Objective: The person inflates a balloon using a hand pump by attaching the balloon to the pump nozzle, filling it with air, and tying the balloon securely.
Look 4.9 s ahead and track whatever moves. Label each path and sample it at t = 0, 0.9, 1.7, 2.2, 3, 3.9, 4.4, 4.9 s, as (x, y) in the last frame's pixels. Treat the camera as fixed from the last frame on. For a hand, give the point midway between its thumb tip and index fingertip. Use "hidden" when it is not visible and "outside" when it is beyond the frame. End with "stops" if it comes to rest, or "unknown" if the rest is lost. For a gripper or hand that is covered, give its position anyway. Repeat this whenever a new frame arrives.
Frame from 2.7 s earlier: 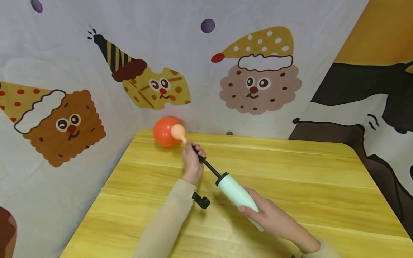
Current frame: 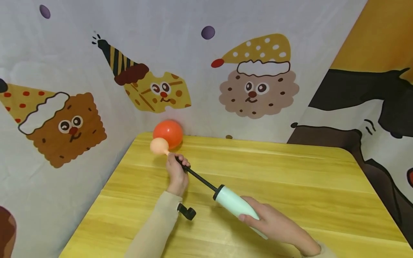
peach balloon: (159, 146) (176, 150) (166, 143) (184, 148) (171, 148) (156, 148) (182, 147) (171, 134)
mint green hand pump: (232, 203) (218, 194) (231, 204) (221, 193) (224, 203) (235, 205) (221, 195) (238, 200)
left hand: (177, 154) (192, 162) (180, 154) (200, 162) (190, 162) (178, 158) (198, 162) (188, 149)
right hand: (238, 209) (220, 200) (236, 215) (225, 205) (229, 214) (240, 215) (225, 206) (243, 213)

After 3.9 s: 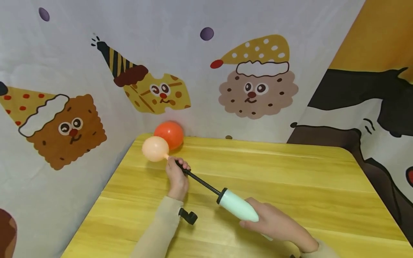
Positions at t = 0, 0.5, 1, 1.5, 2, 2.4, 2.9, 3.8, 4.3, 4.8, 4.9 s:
peach balloon: (156, 149) (182, 148) (171, 135) (183, 142) (172, 139) (158, 139) (176, 144) (163, 145) (170, 146) (152, 143) (158, 141)
mint green hand pump: (235, 205) (221, 195) (238, 201) (230, 197) (225, 194) (237, 206) (221, 192) (231, 201) (224, 193) (236, 203) (233, 202)
left hand: (178, 158) (198, 163) (188, 150) (201, 159) (191, 154) (178, 152) (196, 161) (188, 157) (197, 163) (175, 155) (178, 155)
right hand: (240, 215) (225, 206) (244, 213) (234, 209) (232, 207) (241, 217) (225, 203) (237, 211) (230, 205) (242, 214) (240, 213)

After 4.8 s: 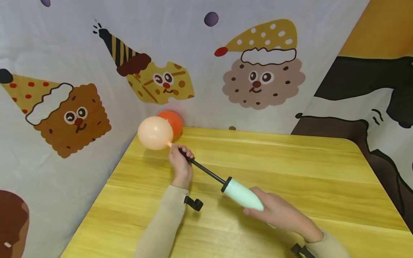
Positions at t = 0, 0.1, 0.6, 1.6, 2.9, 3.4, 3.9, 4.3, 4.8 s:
peach balloon: (156, 133) (161, 132) (175, 136) (156, 131) (159, 134) (173, 137) (146, 133) (151, 135) (172, 132)
mint green hand pump: (239, 193) (236, 192) (226, 184) (232, 192) (232, 193) (221, 183) (233, 192) (227, 190) (220, 180)
left hand: (179, 145) (182, 146) (200, 153) (178, 146) (179, 149) (196, 156) (172, 146) (176, 149) (194, 148)
right hand: (245, 204) (243, 203) (231, 194) (237, 201) (237, 202) (224, 192) (237, 200) (232, 197) (224, 188)

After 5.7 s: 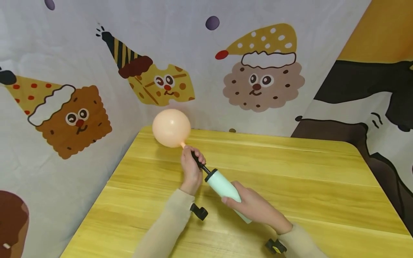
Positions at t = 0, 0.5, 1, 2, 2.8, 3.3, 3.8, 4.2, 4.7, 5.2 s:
peach balloon: (171, 128) (161, 130) (150, 128) (155, 129) (167, 133) (176, 135) (176, 136) (175, 138) (170, 125) (187, 132)
mint green hand pump: (222, 187) (221, 186) (226, 194) (225, 190) (223, 189) (221, 185) (221, 185) (224, 188) (256, 195) (301, 182)
left hand: (192, 149) (184, 147) (172, 146) (178, 145) (190, 152) (199, 154) (198, 152) (191, 151) (189, 146) (199, 153)
right hand: (226, 195) (227, 195) (231, 201) (231, 198) (227, 195) (224, 191) (226, 192) (230, 197) (262, 202) (309, 189)

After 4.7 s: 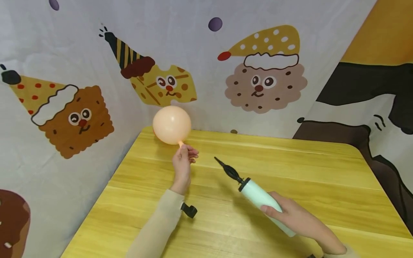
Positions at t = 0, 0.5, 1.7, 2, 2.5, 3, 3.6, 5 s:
peach balloon: (172, 125) (189, 133) (211, 133) (213, 135) (225, 138) (241, 143) (245, 141) (224, 147)
mint green hand pump: (257, 196) (303, 183) (321, 183) (317, 183) (322, 188) stops
left hand: (190, 147) (201, 154) (212, 163) (214, 164) (224, 170) (236, 176) (241, 178) (238, 173)
right hand: (264, 204) (311, 191) (331, 189) (311, 180) (254, 171) (235, 169) (236, 166) (238, 170)

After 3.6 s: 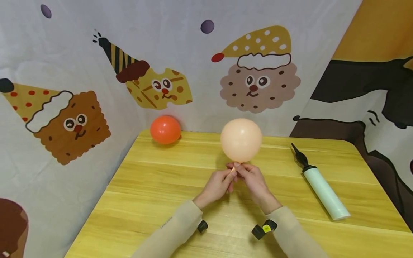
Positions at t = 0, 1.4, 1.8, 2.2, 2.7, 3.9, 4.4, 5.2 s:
peach balloon: (241, 140) (221, 147) (215, 159) (208, 161) (198, 156) (213, 169) (202, 158) (208, 173)
left hand: (238, 178) (235, 173) (235, 174) (227, 172) (216, 166) (238, 183) (225, 171) (229, 173)
right hand: (233, 166) (235, 170) (232, 180) (230, 180) (235, 182) (236, 185) (243, 187) (255, 164)

